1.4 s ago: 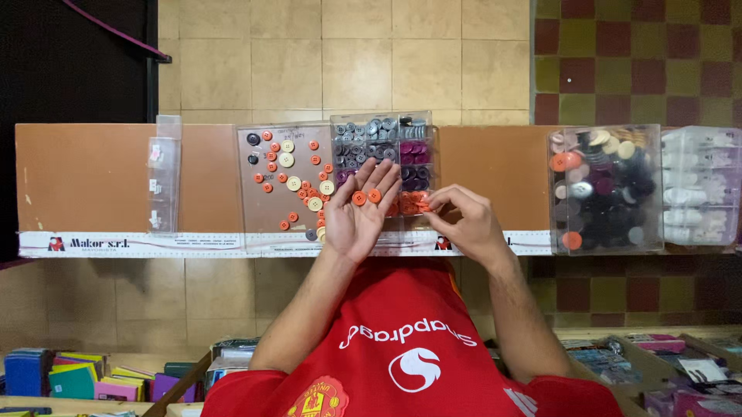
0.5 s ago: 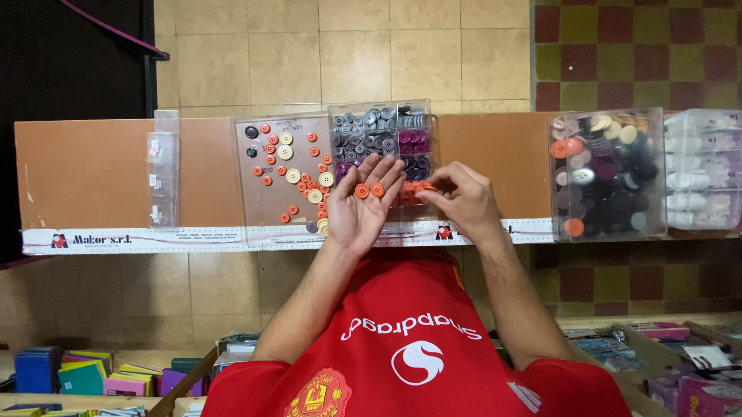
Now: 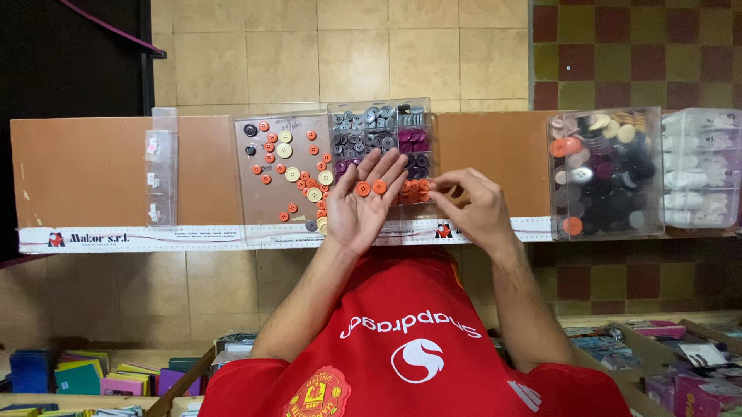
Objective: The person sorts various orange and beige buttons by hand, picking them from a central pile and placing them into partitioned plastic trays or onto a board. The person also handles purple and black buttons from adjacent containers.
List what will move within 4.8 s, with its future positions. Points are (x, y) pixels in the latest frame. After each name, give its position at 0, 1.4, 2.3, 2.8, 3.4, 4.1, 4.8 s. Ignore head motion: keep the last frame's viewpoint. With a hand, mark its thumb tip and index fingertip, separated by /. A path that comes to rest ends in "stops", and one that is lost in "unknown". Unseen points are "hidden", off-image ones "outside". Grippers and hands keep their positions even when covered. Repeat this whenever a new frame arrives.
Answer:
large orange button: (379, 186) (388, 201) hidden hidden hidden hidden hidden
beige four-hole button: (313, 195) (313, 195) (313, 195) (313, 195) (313, 195) (307, 188) (298, 134)
small stack of beige buttons: (321, 224) (321, 224) (321, 224) (297, 214) (267, 203) (255, 204) hidden
left hand: (355, 166)/(378, 151) (361, 171)/(408, 155) (311, 215)/(302, 205) (320, 227)/(316, 214) (271, 202)/(268, 196) (251, 207)/(248, 199) (281, 181)/(281, 167)
right hand: (432, 194)/(434, 185) (386, 211)/(386, 190) (414, 181)/(410, 176) (366, 194)/(362, 187) (313, 205)/(314, 195) (301, 192)/(304, 177) (288, 131)/(298, 127)

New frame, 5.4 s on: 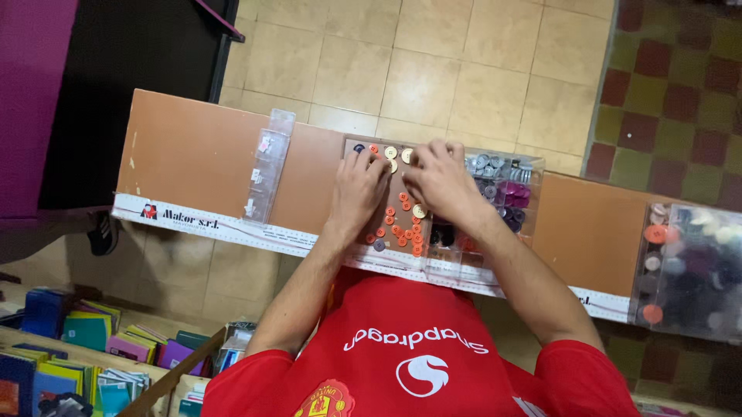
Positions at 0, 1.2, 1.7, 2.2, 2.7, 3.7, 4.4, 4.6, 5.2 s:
beige four-hole button: (419, 211) (375, 199) stops
left hand: (386, 174)/(387, 167) (409, 245)/(410, 241) (402, 237)/(415, 235) (417, 240)/(417, 236) (477, 284)/(477, 281) (401, 211)/(402, 215) (392, 248)/(395, 229) (391, 243)/(395, 229) (352, 228)/(353, 221)
right hand: (408, 187)/(412, 182) (378, 205)/(382, 193) (480, 214)/(488, 202) (551, 250)/(555, 250) (480, 285)/(481, 278) (515, 251)/(514, 255) (506, 250)/(510, 243) (462, 243)/(467, 235) (418, 211)/(426, 208)

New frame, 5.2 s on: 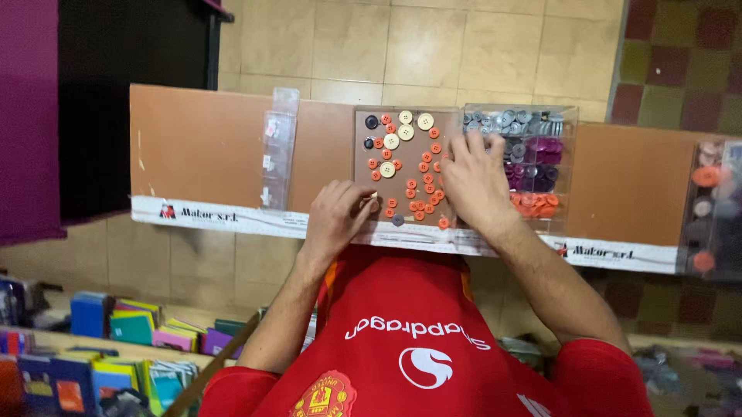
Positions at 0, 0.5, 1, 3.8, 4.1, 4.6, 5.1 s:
beige four-hole button: (387, 169) (387, 169) (387, 169) (387, 169) (387, 169) (385, 170) (377, 190)
small stack of beige buttons: (372, 196) (371, 195) (375, 200) (388, 197) (388, 197) (367, 197) (368, 201)
left hand: (373, 203)/(374, 195) (400, 233)/(406, 226) (398, 226)/(388, 223) (188, 36)/(303, 187) (497, 375)/(503, 371) (376, 220)/(380, 207) (367, 213)/(369, 197)
right hand: (441, 177)/(450, 173) (557, 195)/(564, 192) (558, 195)/(557, 190) (575, 159)/(580, 147) (513, 160)/(511, 155) (396, 174)/(392, 168) (391, 188)/(389, 186)

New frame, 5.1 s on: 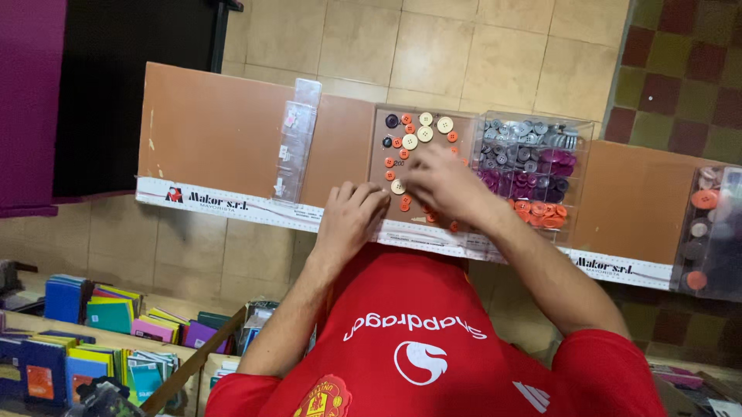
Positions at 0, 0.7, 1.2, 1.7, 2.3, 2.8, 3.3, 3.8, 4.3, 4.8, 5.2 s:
beige four-hole button: (409, 141) (409, 141) (409, 151) (408, 155) (437, 142) (521, 164) (533, 168) (538, 173) (550, 180) (539, 185) (432, 147)
beige four-hole button: (424, 133) hidden hidden hidden hidden (509, 161) (521, 167) (526, 171) (538, 177) (527, 182) hidden
beige four-hole button: (425, 118) (425, 118) (425, 118) (425, 118) (425, 118) (425, 118) (425, 118) (425, 118) (425, 118) (412, 138) (401, 154)
left hand: (382, 210)/(386, 194) (386, 210)/(389, 190) (386, 179)/(389, 171) (395, 201)/(395, 187) (398, 196)/(402, 178) (457, 189)/(429, 156) (441, 155)/(426, 120) (455, 194)/(464, 161) (461, 179)/(475, 152) (457, 166)/(442, 133) (398, 176)/(403, 147)
right hand: (409, 187)/(407, 184) (421, 156)/(423, 144) (408, 163)/(413, 144) (413, 160)/(411, 150) (436, 157)/(440, 138) (513, 170)/(528, 155) (526, 176)/(544, 164) (531, 181)/(550, 170) (544, 186)/(561, 177) (529, 193)/(548, 181) (437, 158)/(439, 142)

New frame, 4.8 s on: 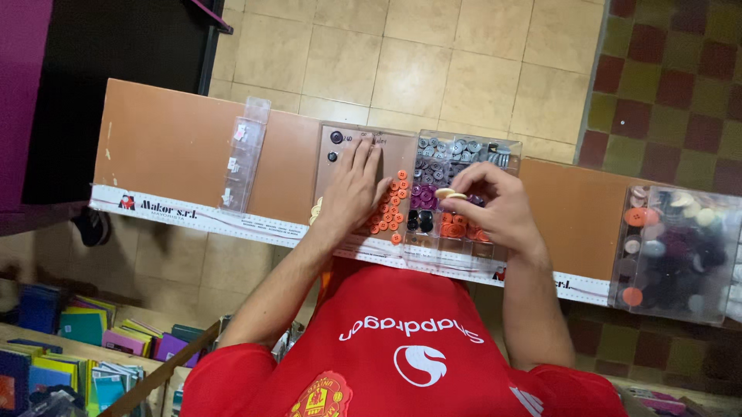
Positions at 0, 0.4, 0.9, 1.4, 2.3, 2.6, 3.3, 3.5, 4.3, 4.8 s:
beige four-hole button: (456, 197) (370, 161) hidden hidden hidden hidden hidden hidden hidden hidden
beige four-hole button: (355, 153) (344, 166) (336, 173) stops
left hand: (392, 178)/(379, 147) (334, 187)/(338, 159) (355, 225)/(356, 211) (364, 213)/(365, 205) (352, 181)/(370, 170) (332, 188)/(347, 178) (329, 199)/(337, 189) (329, 198)/(337, 187) (341, 194)/(350, 187) (338, 196)/(347, 189)
right hand: (441, 203)/(458, 193) (371, 171)/(372, 155) (383, 193)/(377, 176) (395, 194)/(384, 186) (360, 206)/(367, 197) (382, 195)/(380, 184) (377, 186)/(375, 192) (377, 179)/(375, 187) (387, 176)/(385, 181) (385, 181)/(384, 187)

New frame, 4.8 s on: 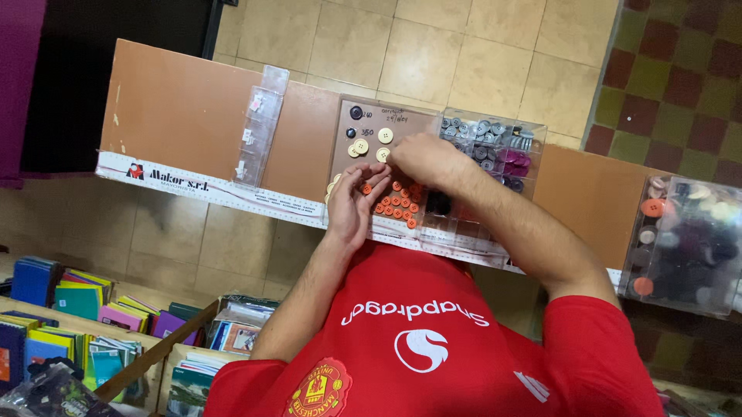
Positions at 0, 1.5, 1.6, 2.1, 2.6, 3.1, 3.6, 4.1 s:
small orange button: (366, 189) (365, 191) (361, 191) (346, 189) (338, 192) (337, 196) (339, 195) (362, 195)
left hand: (359, 172)/(368, 166) (363, 157)/(370, 177) (352, 160)/(354, 184) (334, 155)/(366, 146) (348, 163)/(358, 171) (350, 167)/(356, 176) (354, 167)/(360, 176) (364, 163)/(374, 170)
right hand: (405, 160)/(403, 166) (402, 151)/(402, 142) (403, 157)/(405, 142) (402, 166)/(399, 152) (417, 165)/(422, 149) (424, 146)/(424, 138) (412, 130)/(414, 132) (409, 145)/(415, 149)

